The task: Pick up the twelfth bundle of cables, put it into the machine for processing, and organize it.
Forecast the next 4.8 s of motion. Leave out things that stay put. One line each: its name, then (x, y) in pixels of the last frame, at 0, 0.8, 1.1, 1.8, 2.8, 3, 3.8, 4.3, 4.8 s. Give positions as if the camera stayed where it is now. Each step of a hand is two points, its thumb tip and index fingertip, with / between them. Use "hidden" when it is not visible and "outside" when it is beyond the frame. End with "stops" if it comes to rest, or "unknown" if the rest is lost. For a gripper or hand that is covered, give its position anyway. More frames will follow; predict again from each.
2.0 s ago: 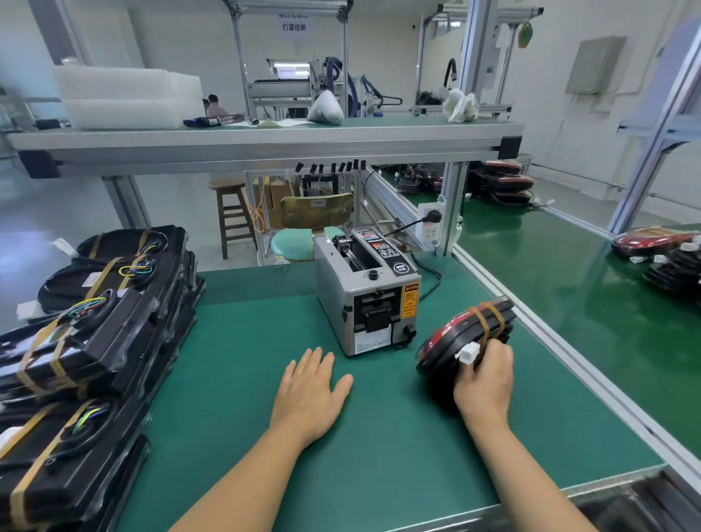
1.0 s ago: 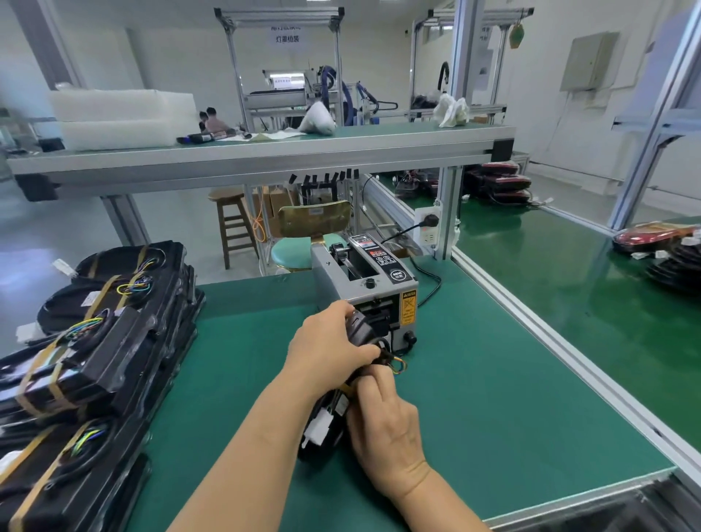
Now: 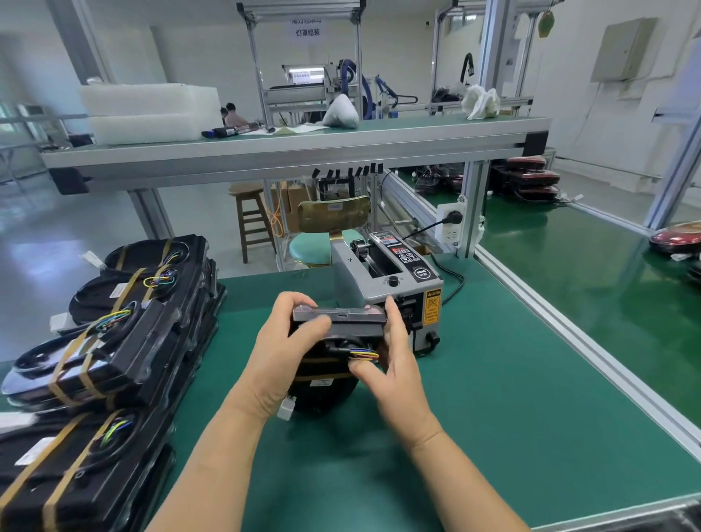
black and red lamp assembly with banded cable: (332, 356) (326, 357) (327, 358) (328, 356) (322, 361) (320, 361) (318, 360) (320, 358) (308, 361)
left hand: (327, 323)/(319, 315) (298, 302)/(303, 323) (298, 303)/(303, 325) (297, 304)/(309, 307) (299, 297)/(311, 314) (297, 297)/(309, 314) (301, 303)/(307, 316) (317, 308)/(311, 314) (322, 311)/(300, 322)
right hand: (352, 364)/(382, 298) (416, 319)/(410, 317) (411, 316)/(407, 318) (404, 318)/(398, 317) (328, 318)/(330, 321) (325, 318)/(328, 321) (322, 316)/(316, 321) (344, 306)/(353, 298) (339, 312)/(340, 294)

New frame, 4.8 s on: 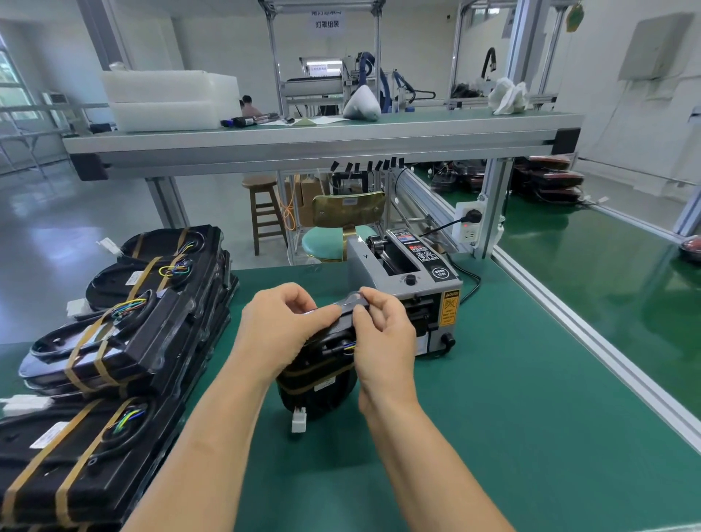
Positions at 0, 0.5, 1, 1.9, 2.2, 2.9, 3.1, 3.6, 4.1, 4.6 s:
black and red lamp assembly with banded cable: (322, 359) (319, 358) (314, 356) (317, 356) (332, 360) (328, 376) (325, 375) stops
small piece of black tape: hidden hidden hidden (412, 321) (399, 314) (275, 349) (269, 352) (264, 355) stops
left hand: (338, 308)/(315, 318) (347, 297)/(320, 316) (356, 323)/(336, 281) (333, 323)/(321, 296) (322, 339)/(309, 315) (294, 373)/(290, 352) (295, 374)/(287, 349) (289, 376)/(283, 343) (278, 376)/(288, 348) (265, 361)/(288, 348)
right hand: (355, 310)/(356, 291) (399, 321)/(397, 313) (420, 316)/(418, 316) (413, 322)/(416, 328) (392, 317)/(394, 324) (284, 359)/(277, 353) (278, 362)/(273, 356) (279, 366)/(269, 357) (278, 368)/(268, 358) (274, 369)/(266, 361)

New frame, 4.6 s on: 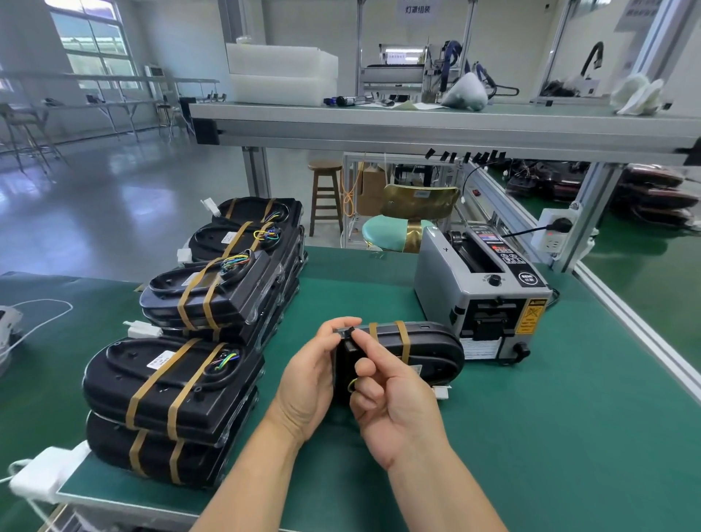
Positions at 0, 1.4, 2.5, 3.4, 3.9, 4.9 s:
black and red lamp assembly with banded cable: (396, 359) (390, 359) (408, 364) stops
left hand: (347, 333)/(365, 326) (375, 318)/(371, 320) (411, 313)/(404, 330) (409, 312)/(397, 335) (410, 312)/(396, 337) (425, 319)/(409, 336)
right hand: (356, 342)/(349, 333) (409, 317)/(402, 321) (498, 316)/(499, 322) (438, 322)/(441, 327) (433, 326)/(432, 331) (437, 328)/(433, 335)

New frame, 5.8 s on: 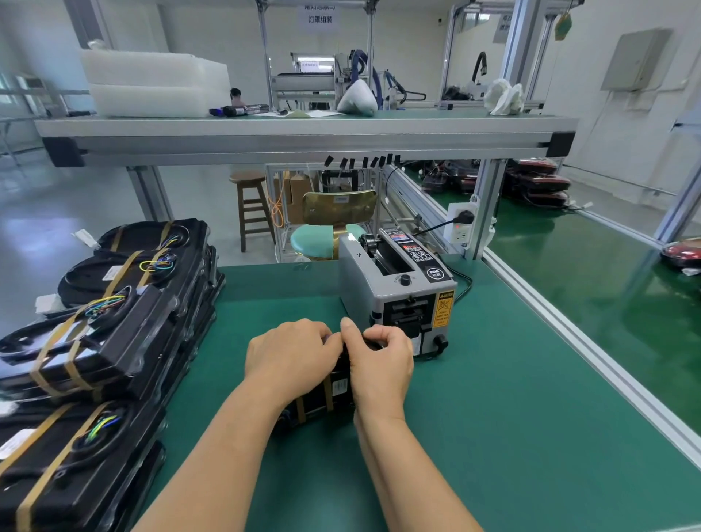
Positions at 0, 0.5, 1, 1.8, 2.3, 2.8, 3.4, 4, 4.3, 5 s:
black and red lamp assembly with banded cable: (329, 383) (330, 381) (321, 378) (330, 356) (329, 360) (336, 354) (328, 358) (329, 359) (327, 358) (321, 359)
small piece of black tape: hidden hidden hidden hidden hidden (352, 303) (341, 312) (341, 312) hidden hidden
left hand: (333, 327)/(323, 348) (342, 323)/(323, 348) (393, 364)/(354, 332) (321, 366)/(336, 319) (347, 369)/(325, 331) (326, 358)/(330, 305) (327, 359)/(333, 306) (322, 357)/(339, 310) (329, 357)/(338, 312) (315, 370)/(315, 302)
right hand: (346, 318)/(362, 332) (366, 328)/(367, 335) (400, 339)/(370, 335) (420, 318)/(414, 318) (411, 317)/(411, 318) (355, 307)/(358, 315) (342, 315)/(344, 314) (339, 313)/(342, 318) (352, 308)/(361, 310) (351, 302)/(351, 312)

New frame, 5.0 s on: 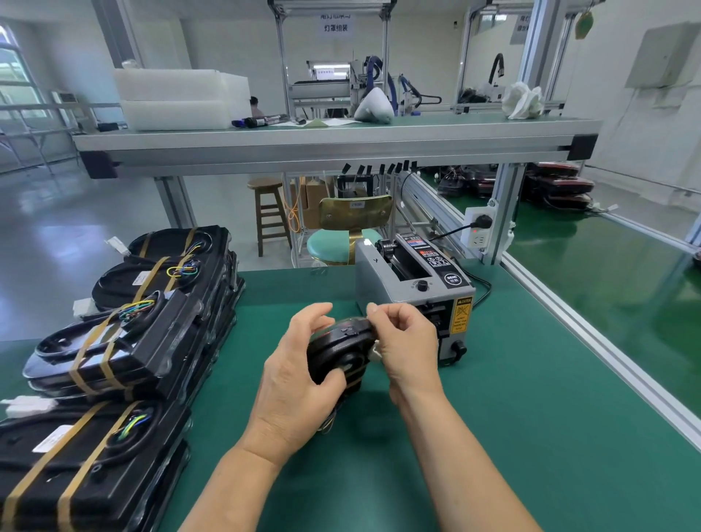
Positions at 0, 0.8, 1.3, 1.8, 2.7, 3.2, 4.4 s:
black and red lamp assembly with banded cable: (340, 363) (339, 365) (333, 364) (357, 373) (357, 377) (349, 383) (348, 386)
small piece of black tape: hidden hidden hidden hidden hidden (341, 350) (326, 366)
left hand: (334, 374)/(334, 307) (330, 365)/(355, 329) (316, 366)/(316, 325) (335, 393)/(332, 345) (317, 416)/(320, 353) (319, 419)/(326, 359) (314, 376)/(328, 367)
right hand: (368, 307)/(368, 317) (331, 371)/(337, 331) (330, 370)/(350, 327) (383, 357)/(373, 322) (430, 324)/(431, 326) (348, 351)/(339, 364) (335, 365)/(326, 382)

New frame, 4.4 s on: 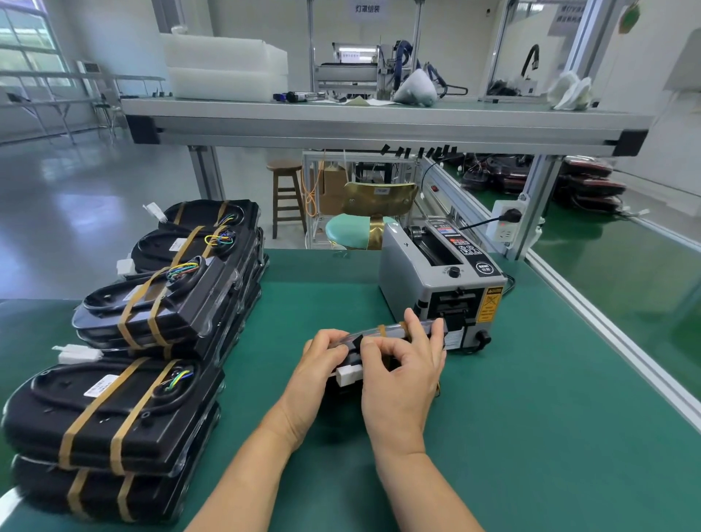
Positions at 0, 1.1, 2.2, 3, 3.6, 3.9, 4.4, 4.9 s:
black and red lamp assembly with banded cable: (378, 362) (381, 360) (384, 349) stops
small piece of black tape: hidden hidden hidden hidden (459, 307) (447, 317) (438, 321) (434, 323)
left hand: (346, 350)/(357, 343) (359, 337)/(357, 348) (368, 325)/(368, 334) (410, 326)/(393, 317) (410, 317)/(409, 327) (412, 312)/(402, 331) stops
right hand: (366, 341)/(359, 356) (366, 342)/(363, 356) (454, 324)/(455, 320) (458, 307)/(460, 310) (459, 307)/(464, 312) (449, 315)/(456, 320) (437, 324)/(437, 328) (432, 324)/(436, 330)

